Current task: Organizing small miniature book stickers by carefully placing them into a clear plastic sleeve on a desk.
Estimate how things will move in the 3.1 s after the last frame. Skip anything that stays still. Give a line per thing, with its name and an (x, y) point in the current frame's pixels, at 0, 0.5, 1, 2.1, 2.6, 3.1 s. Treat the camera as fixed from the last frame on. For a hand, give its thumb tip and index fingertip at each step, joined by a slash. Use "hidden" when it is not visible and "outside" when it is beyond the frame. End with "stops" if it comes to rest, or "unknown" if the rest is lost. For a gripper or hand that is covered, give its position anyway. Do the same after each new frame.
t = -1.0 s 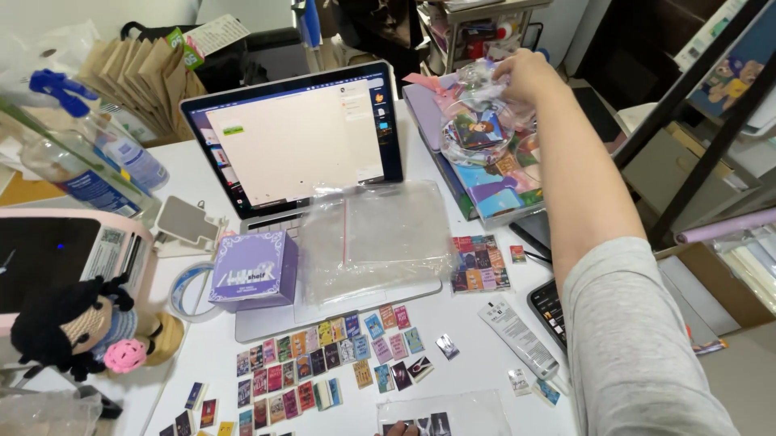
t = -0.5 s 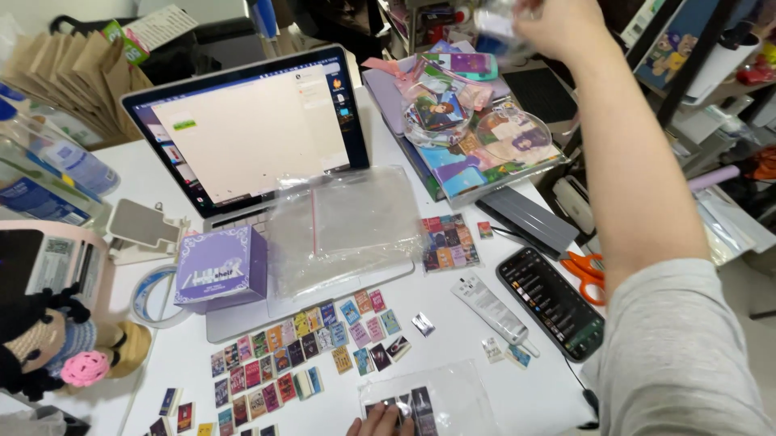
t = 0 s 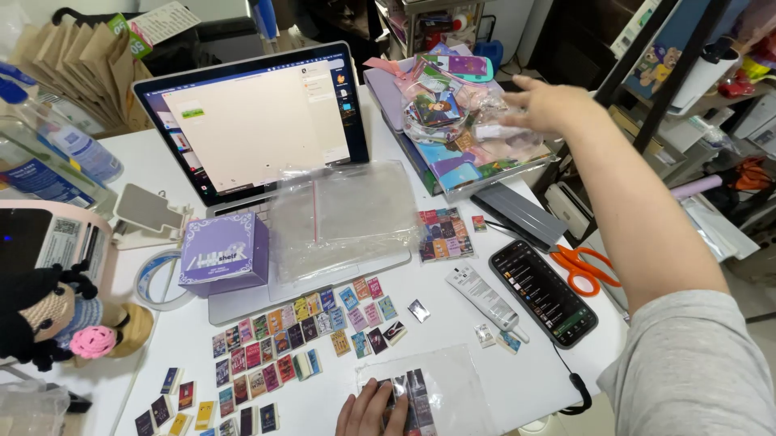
purple and teal flat packet: (466, 68) (466, 68) (455, 62) (449, 67) hidden hidden
left hand: (421, 425)/(407, 395) (405, 412)/(398, 395) (415, 420)/(399, 395) (394, 417)/(399, 403) outside/(393, 403) outside/(372, 417)
right hand: (497, 120)/(500, 94) (504, 107)/(521, 108) (480, 75)/(488, 75) (472, 77)/(488, 61) unknown

